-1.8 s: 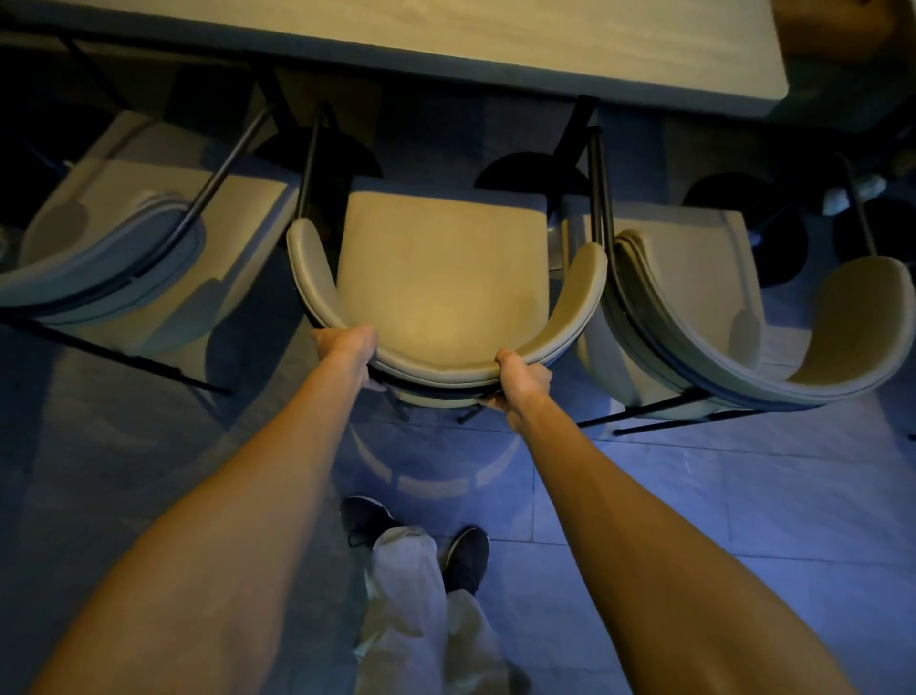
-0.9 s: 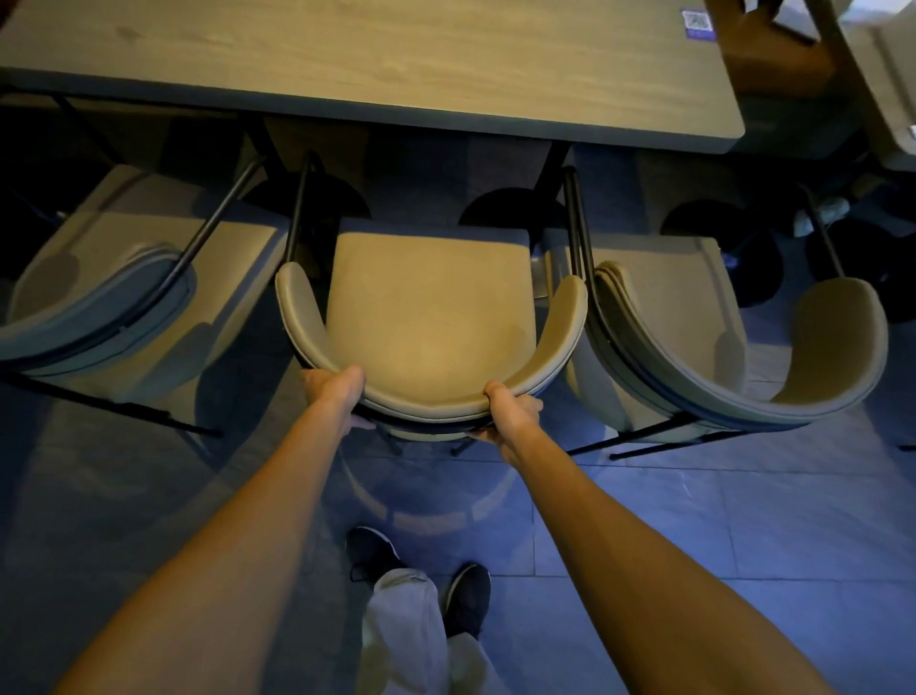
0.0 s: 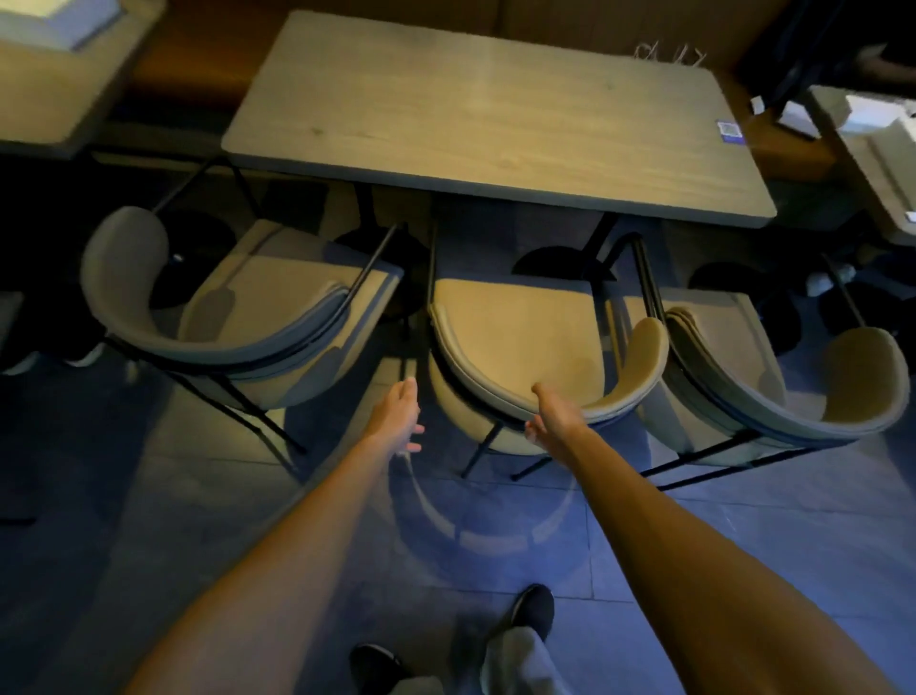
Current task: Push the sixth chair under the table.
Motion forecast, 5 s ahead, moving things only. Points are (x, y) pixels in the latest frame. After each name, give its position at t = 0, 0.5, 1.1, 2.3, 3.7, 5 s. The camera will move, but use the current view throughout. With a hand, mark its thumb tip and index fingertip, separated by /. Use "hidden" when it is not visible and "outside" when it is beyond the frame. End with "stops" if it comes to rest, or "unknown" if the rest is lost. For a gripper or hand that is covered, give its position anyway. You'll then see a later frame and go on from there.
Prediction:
beige curved-back chair with black frame: (258, 315) (258, 315) (273, 312) (292, 332) (320, 350) (323, 344)
left hand: (411, 379)/(409, 385) (212, 381)/(231, 394) (140, 341)/(112, 347) (175, 350)/(169, 353) (230, 383)/(216, 386) (229, 374)/(209, 382)
right hand: (533, 391)/(534, 408) (352, 357)/(359, 375) (217, 327)/(256, 371) (247, 357)/(264, 367) (308, 380)/(335, 392) (315, 377)/(325, 384)

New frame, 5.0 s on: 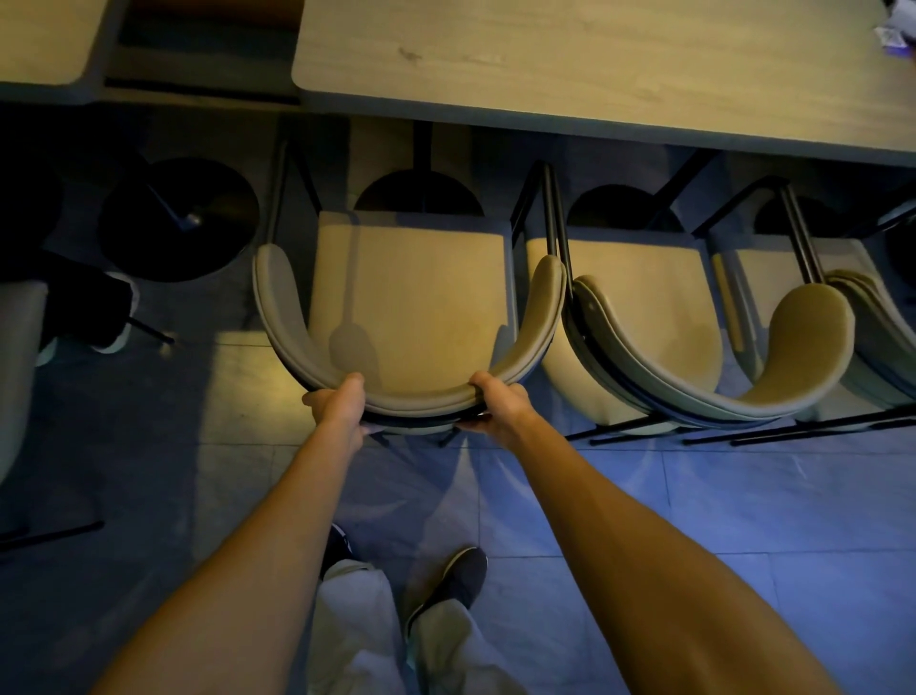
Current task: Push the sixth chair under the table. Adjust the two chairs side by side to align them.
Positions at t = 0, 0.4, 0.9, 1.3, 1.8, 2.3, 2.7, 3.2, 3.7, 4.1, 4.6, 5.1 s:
beige curved-back chair with black frame: (666, 332) (666, 332) (666, 332) (666, 332) (666, 332) (669, 327) (671, 327) (677, 325) (682, 325) (684, 326) (745, 338) (783, 334)
beige curved-back chair with black frame: (409, 322) (410, 326) (406, 324) (407, 321) (401, 317) (385, 322) (384, 323) (384, 322) (382, 323) (377, 319) (358, 321) (358, 321)
left hand: (363, 385)/(333, 392) (362, 386)/(334, 392) (361, 386)/(331, 395) (362, 380)/(338, 397) (522, 367)/(499, 349) (523, 378)/(522, 355) (515, 383)/(514, 346) (515, 384)/(516, 349) (520, 386)/(517, 345) (525, 377)/(518, 349) (704, 359)/(684, 324) (894, 377)/(857, 368)
right hand: (465, 383)/(474, 390) (466, 383)/(474, 388) (467, 384)/(474, 389) (467, 378)/(473, 394) (570, 360)/(580, 349) (614, 369)/(625, 349) (611, 353)/(620, 343) (612, 351)/(619, 339) (612, 352)/(620, 342) (632, 369)/(634, 357) (761, 400)/(750, 366) outside

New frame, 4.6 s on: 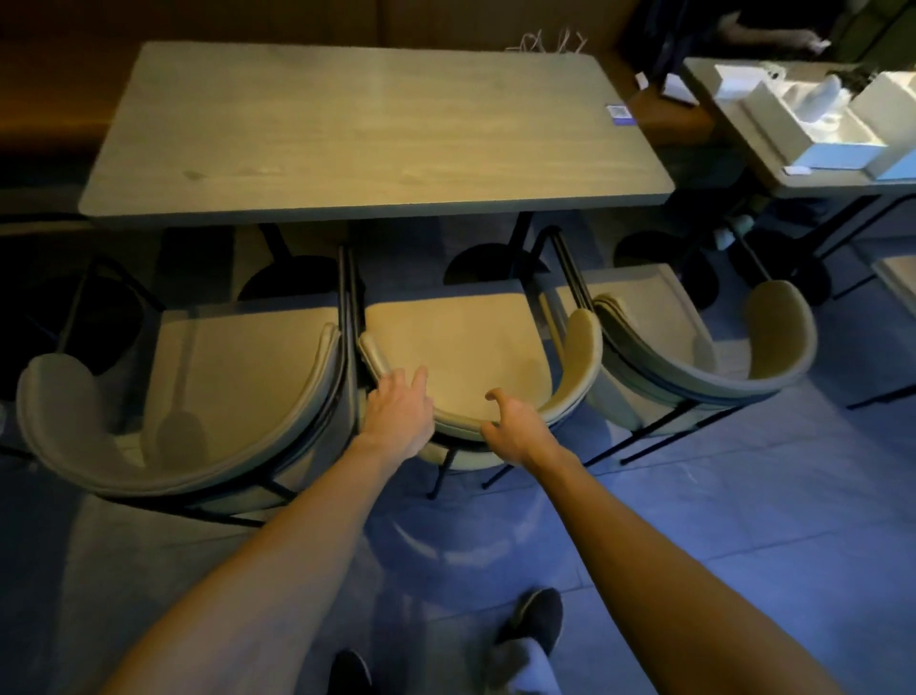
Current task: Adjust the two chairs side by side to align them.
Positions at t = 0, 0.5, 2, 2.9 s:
beige curved-back chair with black frame: (467, 370) (514, 360) (506, 360) (505, 360)
left hand: (428, 394)/(420, 366) (612, 382)/(593, 379) (590, 387)/(574, 379) (591, 388)/(573, 379)
right hand: (489, 421)/(491, 393) (660, 383)/(656, 362) (652, 365)/(657, 357) (654, 367)/(655, 358)

